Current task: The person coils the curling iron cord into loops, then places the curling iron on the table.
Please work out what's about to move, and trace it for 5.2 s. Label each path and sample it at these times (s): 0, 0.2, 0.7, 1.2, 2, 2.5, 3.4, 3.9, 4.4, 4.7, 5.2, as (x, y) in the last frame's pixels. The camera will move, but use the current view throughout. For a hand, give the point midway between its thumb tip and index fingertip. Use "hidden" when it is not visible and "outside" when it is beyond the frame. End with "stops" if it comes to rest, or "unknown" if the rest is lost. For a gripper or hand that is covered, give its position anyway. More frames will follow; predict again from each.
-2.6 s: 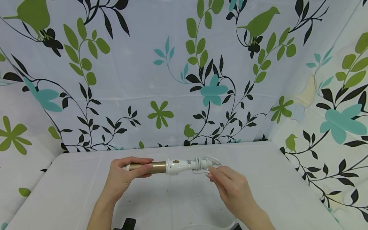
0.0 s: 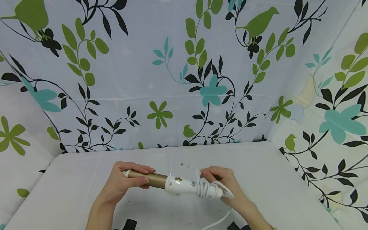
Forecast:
white and gold curling iron with cord: (173, 184) (173, 179) (172, 177) (173, 174) (168, 167) (168, 165) (172, 167) (172, 166) (174, 171) stops
left hand: (145, 175) (145, 174) (144, 172) (144, 170) (139, 165) (141, 164) (146, 166) (146, 166) (147, 169) stops
right hand: (199, 175) (199, 176) (200, 176) (192, 182) (182, 185) (182, 193) (195, 188) (203, 180) (205, 182) (208, 185) (213, 175)

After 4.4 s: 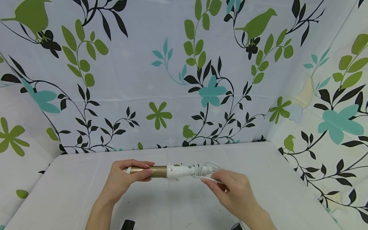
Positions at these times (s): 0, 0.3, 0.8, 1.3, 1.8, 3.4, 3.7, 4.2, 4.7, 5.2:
white and gold curling iron with cord: (173, 171) (173, 171) (173, 172) (173, 178) (173, 185) (171, 180) (170, 175) (172, 173) (172, 169) (171, 168)
left hand: (147, 170) (146, 169) (145, 171) (145, 175) (144, 178) (140, 174) (140, 171) (143, 173) (144, 170) (143, 167)
right hand: (204, 182) (207, 185) (212, 175) (216, 172) (215, 172) (193, 187) (192, 182) (192, 182) (184, 190) (182, 194)

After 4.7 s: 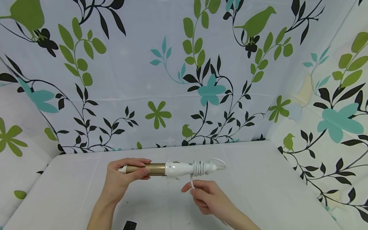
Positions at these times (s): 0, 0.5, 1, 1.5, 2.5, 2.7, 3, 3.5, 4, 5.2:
white and gold curling iron with cord: (171, 169) (170, 168) (171, 165) (173, 165) (175, 168) (176, 170) (175, 174) (176, 180) (175, 183) (178, 194)
left hand: (143, 170) (142, 167) (143, 165) (146, 165) (148, 168) (148, 170) (148, 172) (147, 176) (147, 177) (147, 183)
right hand: (184, 190) (182, 194) (182, 190) (180, 196) (200, 180) (203, 178) (211, 174) (213, 170) (216, 171) (203, 173)

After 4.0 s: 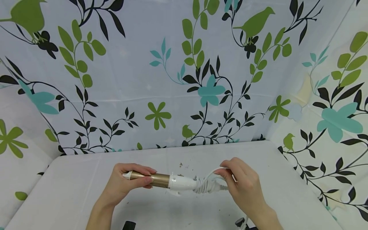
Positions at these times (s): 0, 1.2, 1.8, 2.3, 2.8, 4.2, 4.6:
white and gold curling iron with cord: (175, 183) (178, 194) (172, 190) (170, 182) (166, 179) (164, 165) (164, 163)
left hand: (147, 177) (147, 183) (141, 179) (139, 173) (134, 170) (134, 161) (135, 159)
right hand: (216, 171) (203, 173) (192, 181) (192, 191) (193, 189) (180, 196) (181, 198)

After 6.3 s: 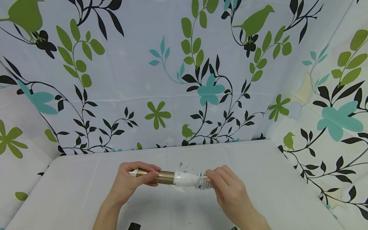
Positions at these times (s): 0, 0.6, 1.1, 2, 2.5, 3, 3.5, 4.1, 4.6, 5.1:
white and gold curling iron with cord: (179, 179) (182, 192) (179, 195) (173, 191) (170, 183) (171, 177) (169, 171) (168, 167) stops
left hand: (152, 174) (153, 182) (148, 184) (141, 179) (140, 172) (141, 167) (139, 162) (138, 160) stops
right hand: (202, 178) (202, 180) (204, 179) (201, 176) (192, 174) (187, 178) (186, 188) (185, 191) (182, 195) (188, 191)

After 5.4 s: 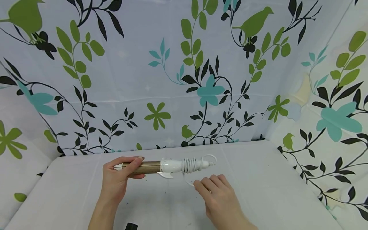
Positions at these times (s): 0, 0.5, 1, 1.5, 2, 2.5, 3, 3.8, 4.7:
white and gold curling iron with cord: (167, 166) (173, 170) (178, 179) (180, 186) (180, 190) (183, 194) (178, 184) (178, 168) (182, 167)
left hand: (138, 159) (145, 163) (151, 172) (151, 180) (151, 182) (152, 183) (147, 175) (149, 164) (157, 170)
right hand: (196, 185) (191, 185) (198, 180) (200, 180) (203, 182) (204, 181) (190, 175) (189, 176) (192, 175)

